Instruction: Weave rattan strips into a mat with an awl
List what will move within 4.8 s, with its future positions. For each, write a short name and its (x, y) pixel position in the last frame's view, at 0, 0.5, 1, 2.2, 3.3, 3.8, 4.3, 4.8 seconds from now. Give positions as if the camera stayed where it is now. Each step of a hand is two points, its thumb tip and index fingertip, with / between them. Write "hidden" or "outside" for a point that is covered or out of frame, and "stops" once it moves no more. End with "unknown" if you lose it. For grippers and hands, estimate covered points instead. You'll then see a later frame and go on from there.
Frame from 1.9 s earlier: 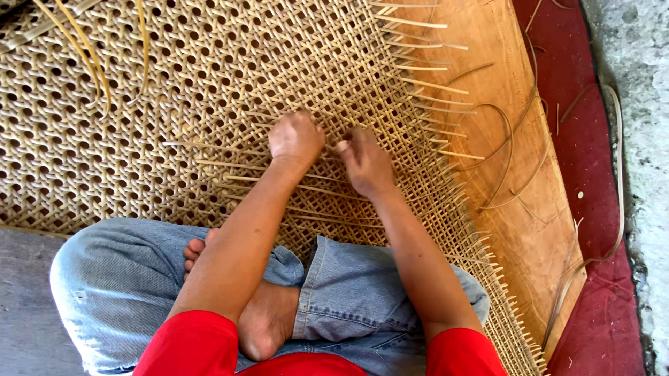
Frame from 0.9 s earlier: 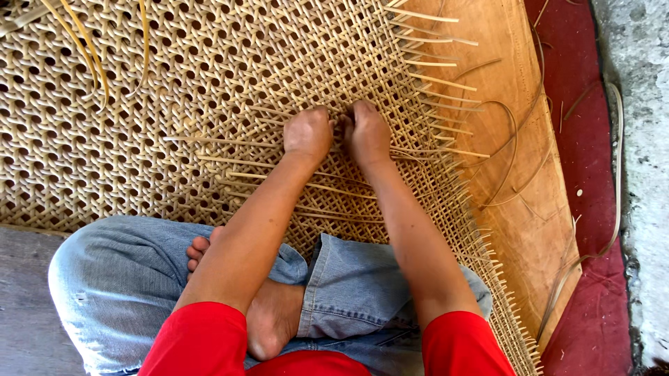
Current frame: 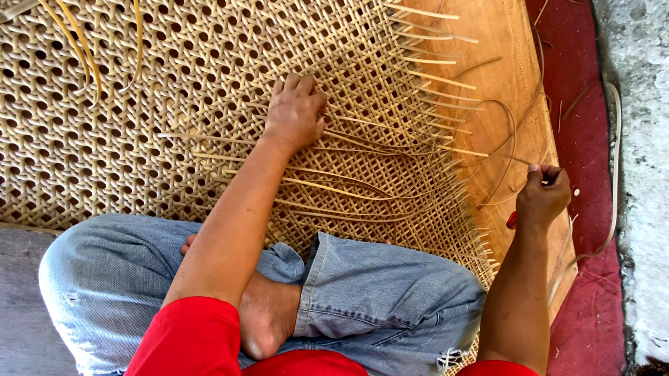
red-handled awl: (517, 214) (467, 180) (411, 142) hidden hidden (421, 160) (421, 137) hidden
thin rattan strip: (491, 155) (358, 117) (346, 114) (381, 153) (337, 130) (340, 115) (337, 111) (354, 117)
left hand: (325, 123)/(322, 106) (322, 120)/(324, 115) (324, 130)/(320, 123) (359, 161)/(366, 144) (330, 132)/(321, 134) (332, 133)/(324, 136) (334, 131)/(331, 133) (334, 133)/(336, 131)
right hand: (536, 165)/(537, 170) (379, 128)/(382, 120) (362, 118)/(361, 111) (398, 162)/(394, 160) (341, 124)/(346, 128) (357, 113)/(373, 126) (360, 124)/(365, 121) (367, 133)/(373, 132)

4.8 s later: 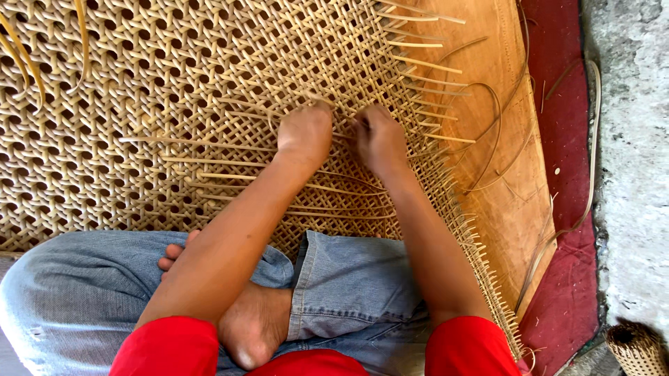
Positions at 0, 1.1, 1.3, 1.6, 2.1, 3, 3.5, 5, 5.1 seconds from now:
red-handled awl: hidden (430, 148) (427, 132) (431, 126) hidden hidden hidden hidden hidden
thin rattan strip: (341, 109) (339, 137) (340, 138) (350, 110) (365, 122) (426, 131) (352, 133) (363, 129) (364, 128)
left hand: (320, 127)/(322, 125) (332, 139)/(323, 144) (330, 136)/(322, 140) (330, 132)/(327, 139) (322, 137)/(333, 114) (393, 155)/(385, 141) (344, 139)/(336, 142) (358, 142)/(348, 143) (355, 140)/(347, 139)
right hand: (355, 126)/(361, 124) (363, 114)/(379, 119) (361, 119)/(371, 117) (366, 123)/(369, 119) (383, 128)/(389, 129) (481, 118)/(482, 122) (365, 125)/(372, 125) (377, 127)/(385, 119) (374, 125)/(382, 125)

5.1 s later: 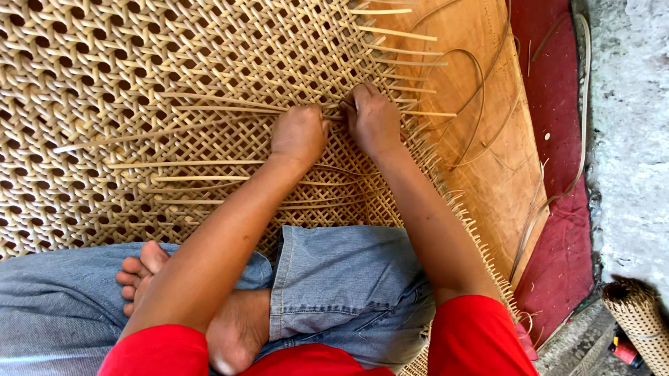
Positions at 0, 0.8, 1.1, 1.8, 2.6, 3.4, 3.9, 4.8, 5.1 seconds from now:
thin rattan strip: (333, 111) (417, 117) (352, 111) (343, 126) (338, 121) (351, 125) (368, 127) (433, 131) (396, 117)
left hand: (325, 125)/(316, 125) (377, 129)/(371, 127) (341, 145)/(325, 147) (336, 133)/(322, 132) (327, 139)/(317, 144) (338, 135)/(332, 134) (362, 110)/(359, 112) (355, 112)/(356, 91) (350, 113)/(363, 100)
right hand: (344, 107)/(352, 106) (487, 108)/(491, 113) (372, 93)/(371, 92) (358, 121)/(360, 121) (347, 116)/(364, 113) (369, 112)/(376, 108) (387, 122)/(389, 127) (488, 127)/(492, 136) (418, 123)/(426, 115)

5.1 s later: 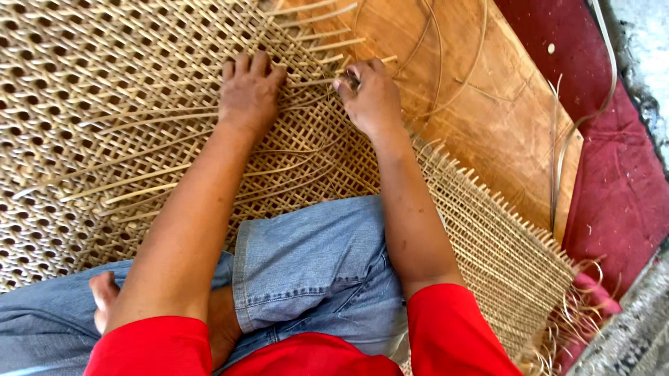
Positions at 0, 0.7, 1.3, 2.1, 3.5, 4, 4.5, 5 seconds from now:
red-handled awl: hidden hidden hidden (392, 129) hidden hidden (335, 68) (404, 79)
thin rattan strip: (314, 82) (324, 84) (332, 79) (300, 108) (332, 82) (358, 66) (313, 91) (328, 103)
left hand: (268, 94)/(281, 76) (280, 92)/(280, 91) (323, 97)/(321, 93) (289, 108)/(285, 110) (303, 87)/(302, 84) (343, 99)/(339, 92) (311, 108)/(305, 111) (313, 107)/(311, 112)
right hand: (335, 82)/(348, 71) (356, 86)/(359, 84) (350, 82)/(352, 78) (307, 109)/(319, 99) (353, 79)/(353, 86) (382, 60)/(384, 57) (320, 92)/(330, 92) (338, 80)/(349, 74)

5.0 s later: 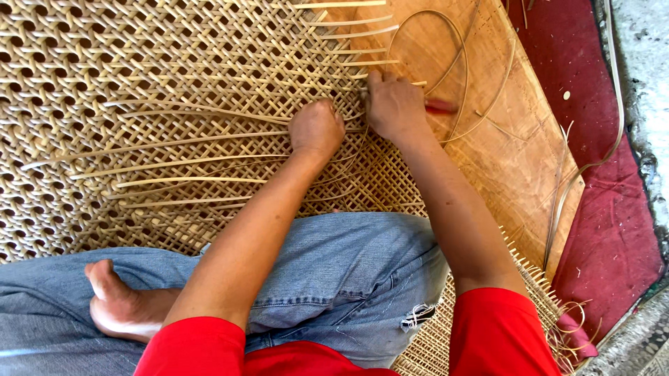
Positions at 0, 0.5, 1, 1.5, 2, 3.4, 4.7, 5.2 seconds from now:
red-handled awl: (432, 106) (429, 100) (427, 111) (424, 120) (422, 129) (448, 162) (444, 94) (441, 122)
thin rattan strip: (352, 117) (351, 110) (358, 111) (408, 93) (397, 100) (366, 122) (366, 113) (370, 102)
left hand: (337, 118)/(333, 122) (329, 110)/(332, 116) (329, 105)/(333, 110) (363, 91)/(380, 74) (338, 102)/(338, 100) (360, 116)/(349, 124) (359, 106)/(350, 119) (359, 107)/(353, 108)
right hand: (367, 96)/(377, 92) (353, 99)/(362, 98) (373, 97)/(378, 101) (451, 87)/(454, 93) (450, 90)/(454, 99) (365, 140)/(383, 123) (374, 98)/(380, 98) (378, 96)/(387, 98)

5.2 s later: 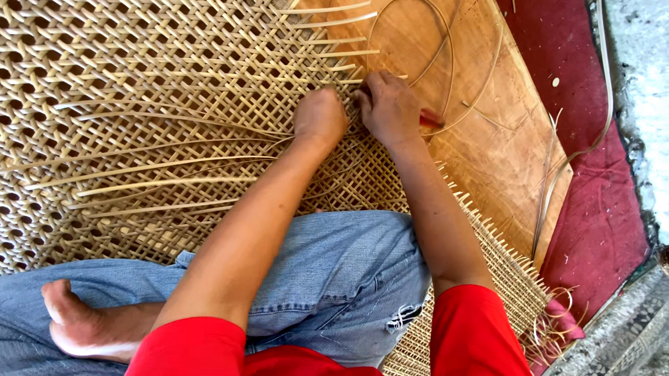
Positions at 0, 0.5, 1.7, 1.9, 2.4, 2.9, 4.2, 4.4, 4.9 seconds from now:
red-handled awl: (425, 117) (418, 132) (409, 135) (432, 136) hidden hidden (185, 153) (187, 116) (183, 101)
thin rattan strip: (352, 96) (378, 80) stops
thin rattan strip: (162, 104) (162, 104) hidden hidden (148, 179) (112, 198) (8, 96) (23, 93) (42, 92)
left hand: (341, 102)/(334, 103) (333, 98)/(339, 98) (300, 170)/(281, 139) (140, 151)/(76, 95) (121, 208)/(103, 170) (56, 184)/(46, 143) (65, 130)/(69, 128) (49, 129)/(49, 137) (69, 128)/(74, 130)
right hand: (360, 91)/(369, 92) (360, 97)/(367, 95) (429, 79)/(425, 91) (456, 66)/(453, 76) (129, 149)/(146, 105) (96, 200)/(109, 200) (55, 118)/(101, 115) (96, 112)/(109, 105) (100, 105)/(103, 101)

